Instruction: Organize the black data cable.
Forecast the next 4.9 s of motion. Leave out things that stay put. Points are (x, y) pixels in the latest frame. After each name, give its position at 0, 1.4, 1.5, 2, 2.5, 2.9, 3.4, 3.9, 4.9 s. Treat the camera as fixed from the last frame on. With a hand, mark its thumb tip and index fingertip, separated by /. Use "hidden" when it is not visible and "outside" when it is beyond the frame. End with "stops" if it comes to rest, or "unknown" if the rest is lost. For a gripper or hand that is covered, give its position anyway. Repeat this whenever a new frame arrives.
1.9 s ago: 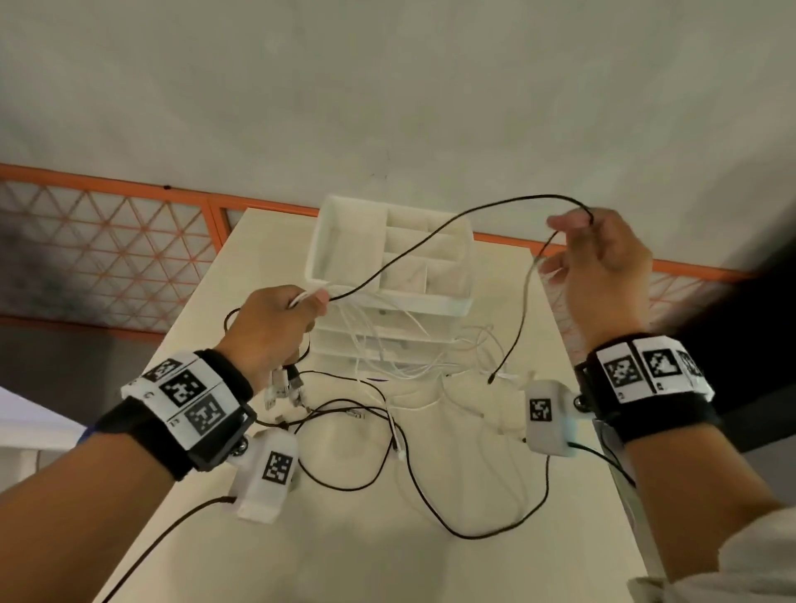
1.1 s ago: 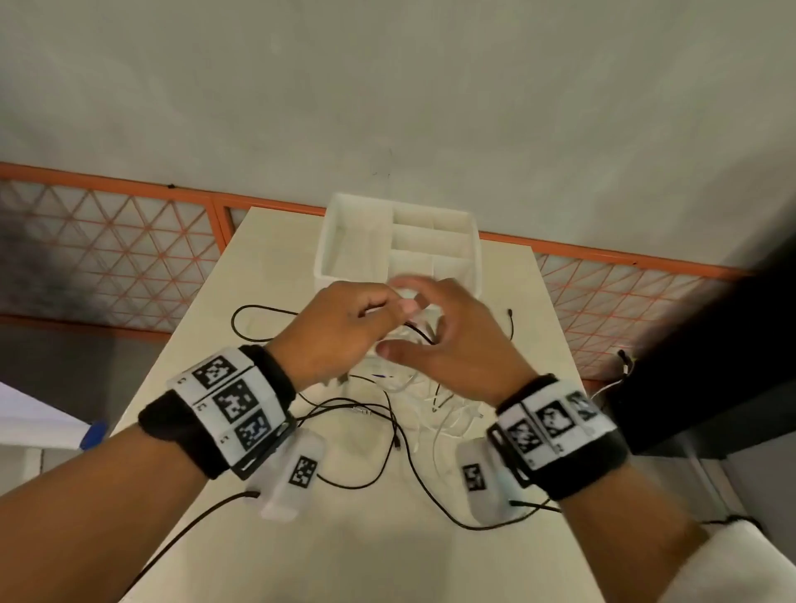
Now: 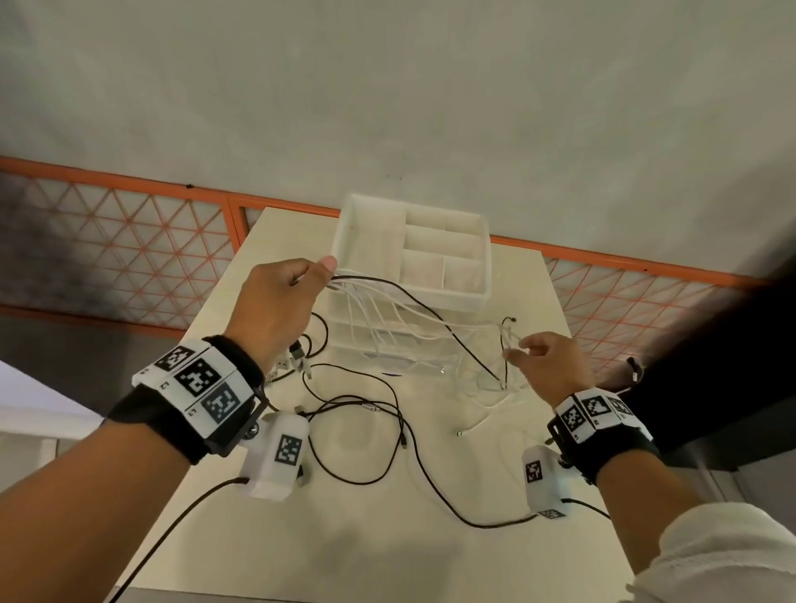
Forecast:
bundle of black and white cables: (404, 317) (427, 301) (424, 310) (386, 352) (371, 335) (399, 326) (385, 315) (384, 321) (361, 345)
long thin black cable: (448, 505) (448, 505) (448, 505) (448, 505) (389, 331) (382, 246) (441, 283) (447, 258) (377, 433)
short thin black cable: (358, 482) (358, 482) (358, 482) (358, 482) (358, 482) (358, 482) (358, 482) (358, 482) (344, 518)
left hand: (331, 253)/(302, 301) (340, 279)/(339, 309) (331, 324)/(317, 354) (323, 341)/(315, 368) (311, 318)/(315, 335) (357, 304)/(367, 317) (322, 278)/(313, 306) (325, 275)/(318, 307) (314, 308)/(317, 327)
right hand: (504, 352)/(518, 346) (534, 316)/(524, 310) (530, 316)/(528, 294) (413, 446)/(419, 419) (439, 316)/(434, 327) (442, 248)/(431, 248) (495, 305)/(502, 331) (516, 298)/(516, 299) (352, 499)/(353, 488)

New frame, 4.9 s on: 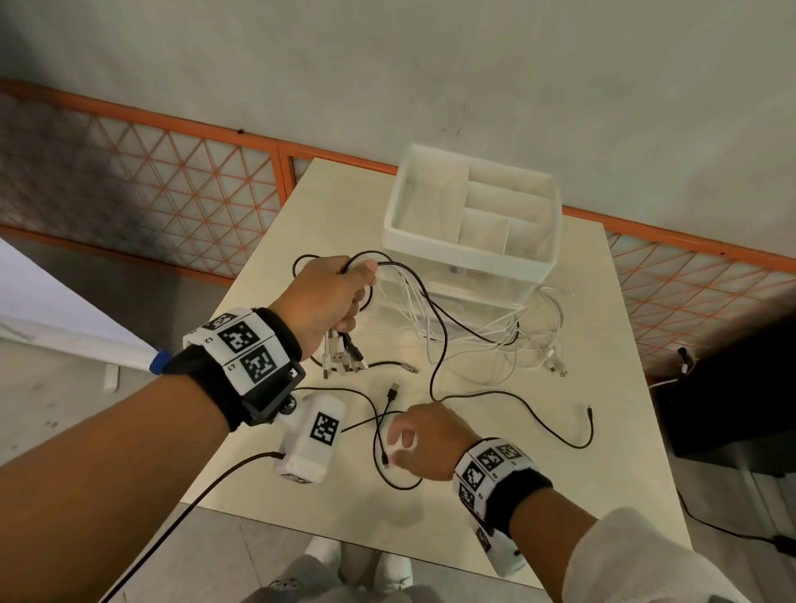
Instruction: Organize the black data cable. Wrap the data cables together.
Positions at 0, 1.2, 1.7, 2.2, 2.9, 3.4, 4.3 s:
bundle of black and white cables: (417, 305) (441, 286) (428, 310) (417, 351) (414, 343) (435, 328) (487, 306)
long thin black cable: (442, 395) (459, 376) (433, 379) hidden hidden hidden hidden
short thin black cable: (388, 472) (534, 304) (534, 315) hidden hidden hidden hidden
thick black braided cable: (301, 260) (301, 260) (301, 260) (301, 260) (337, 288) (351, 307) (384, 429)
left hand: (371, 262)/(373, 282) (403, 252)/(390, 266) (392, 264)/(376, 301) (396, 355)/(395, 367) (317, 330)/(319, 320) (346, 339)/(345, 338) (392, 288)/(396, 295)
right hand: (392, 454)/(392, 444) (513, 325)/(521, 355) (552, 351)/(534, 326) (419, 353)/(425, 360) (405, 344)/(407, 361) (434, 335)/(423, 344) (492, 314)/(474, 323)

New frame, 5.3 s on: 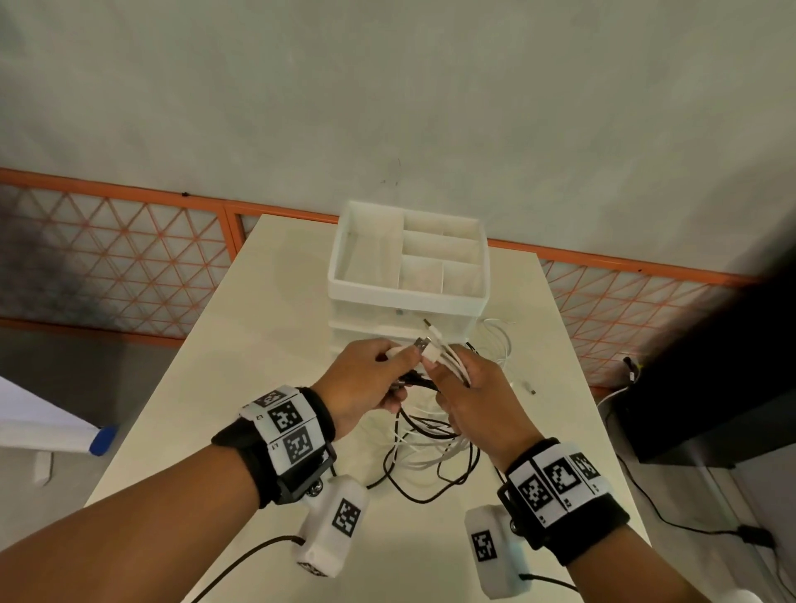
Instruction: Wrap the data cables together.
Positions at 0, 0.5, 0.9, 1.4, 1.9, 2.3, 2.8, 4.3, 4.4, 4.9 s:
bundle of black and white cables: (433, 392) (429, 387) (426, 387) (416, 384) (413, 392) (409, 407) (405, 417) (400, 372) (394, 369) (441, 299)
thick black braided cable: hidden hidden hidden hidden hidden hidden hidden (358, 484) (365, 479) (421, 387)
left hand: (417, 347)/(419, 366) (406, 319)/(414, 361) (386, 295)/(415, 354) (416, 335)/(409, 358) (394, 328)/(406, 358) (405, 329)/(411, 361) (407, 324)/(403, 358) (361, 329)/(351, 357) (394, 302)/(383, 332) (413, 239)/(388, 282)
right hand: (426, 355)/(419, 362) (428, 356)/(420, 363) (424, 352)/(411, 353) (420, 348)/(416, 369) (417, 355)/(402, 332) (414, 365)/(406, 338) (406, 358)/(390, 350) (404, 379)/(405, 391) (397, 372)/(387, 375) (470, 341)/(486, 375)

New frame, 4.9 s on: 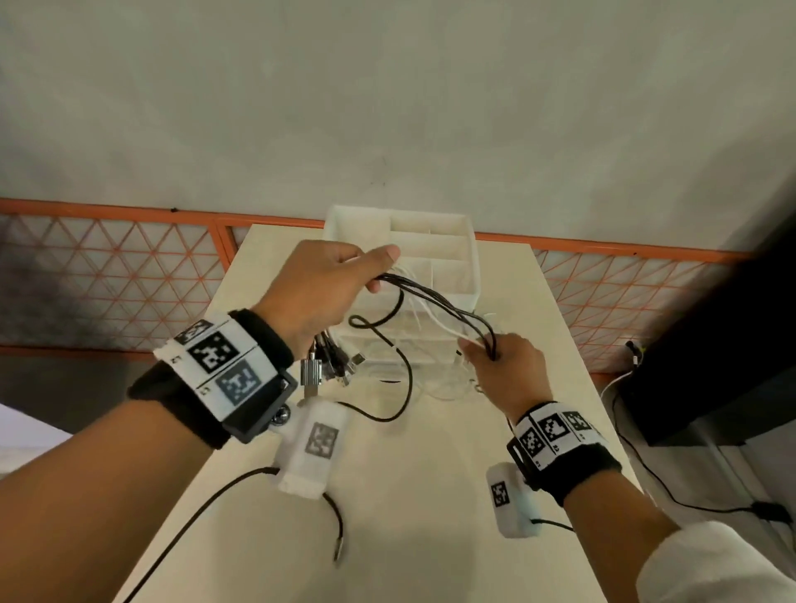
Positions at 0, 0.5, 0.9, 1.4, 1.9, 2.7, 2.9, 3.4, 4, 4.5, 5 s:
bundle of black and white cables: (429, 298) (400, 285) (410, 291) (393, 315) (409, 301) (426, 302) (422, 274) (375, 283) (388, 287) (396, 299) (383, 299)
thick black braided cable: (404, 392) (375, 382) (369, 405) (357, 503) (379, 446) hidden hidden hidden hidden hidden hidden
left hand: (394, 241)/(372, 286) (321, 210)/(306, 237) (317, 247)/(315, 277) (376, 260)/(361, 299) (344, 270)/(340, 305) (428, 271)/(426, 316) (402, 238)/(404, 271) (329, 223)/(317, 240) (348, 217)/(368, 247) (332, 245)/(328, 280) (345, 239)/(360, 256)
right hand: (464, 338)/(481, 371) (486, 403)/(505, 428) (530, 355)/(516, 348) (384, 329)/(394, 258) (463, 304)/(453, 308) (418, 308)/(452, 314) (433, 334)/(460, 360) (449, 393)/(463, 409) (462, 389)/(470, 366) (505, 308)/(523, 285) (517, 296)/(472, 292)

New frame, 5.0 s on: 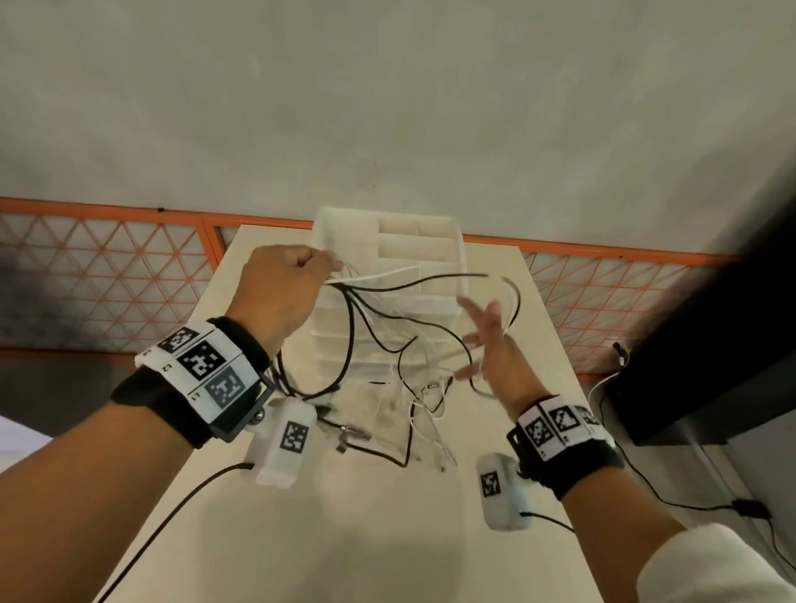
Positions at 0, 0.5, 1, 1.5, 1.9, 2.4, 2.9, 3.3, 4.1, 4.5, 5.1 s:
bundle of black and white cables: (367, 305) (340, 310) (330, 285) (363, 332) (367, 317) (319, 325) (285, 296) (303, 319) (340, 285) (314, 277) (290, 297)
left hand: (329, 245)/(344, 263) (272, 228)/(291, 254) (259, 191)/(286, 198) (352, 258)/(371, 272) (352, 230)/(365, 263) (290, 254)/(298, 289) (229, 195)/(250, 227) (286, 226)/(302, 263) (292, 188)/(307, 224) (241, 163)/(264, 195) (252, 201)/(263, 240)
right hand: (499, 301)/(455, 297) (443, 384)/(449, 424) (429, 422)/(481, 398) (397, 319)/(401, 292) (378, 390)/(387, 407) (435, 280)/(443, 304) (434, 384)/(439, 401) (322, 316)/(332, 295) (444, 360)/(428, 348) (404, 439)/(431, 409) (307, 356)/(322, 378)

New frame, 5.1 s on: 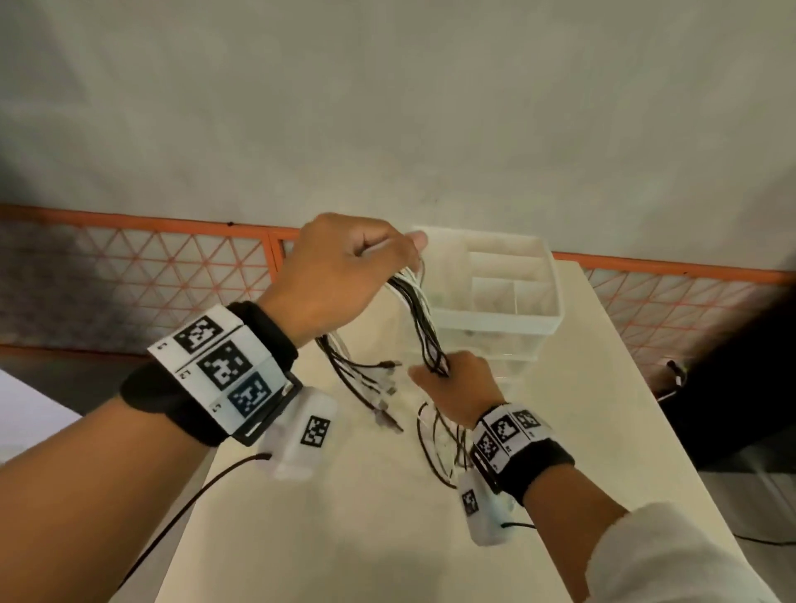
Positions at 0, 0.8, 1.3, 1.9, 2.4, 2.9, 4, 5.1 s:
bundle of black and white cables: (419, 313) (431, 326) (438, 348) (484, 343) (520, 311) (488, 396) (442, 378) (418, 375)
left hand: (424, 225)/(423, 261) (377, 243)/(336, 276) (419, 277)/(378, 319) (479, 359)/(424, 376) (424, 336)/(408, 391) (408, 361)/(404, 389) (421, 379)/(424, 374) (434, 340)/(424, 379)
right hand: (412, 369)/(429, 392) (523, 405)/(536, 433) (510, 408)/(522, 359) (535, 348)/(542, 367) (626, 241)/(617, 236) (563, 435)/(556, 412) (433, 389)/(412, 359) (413, 373)/(391, 352)

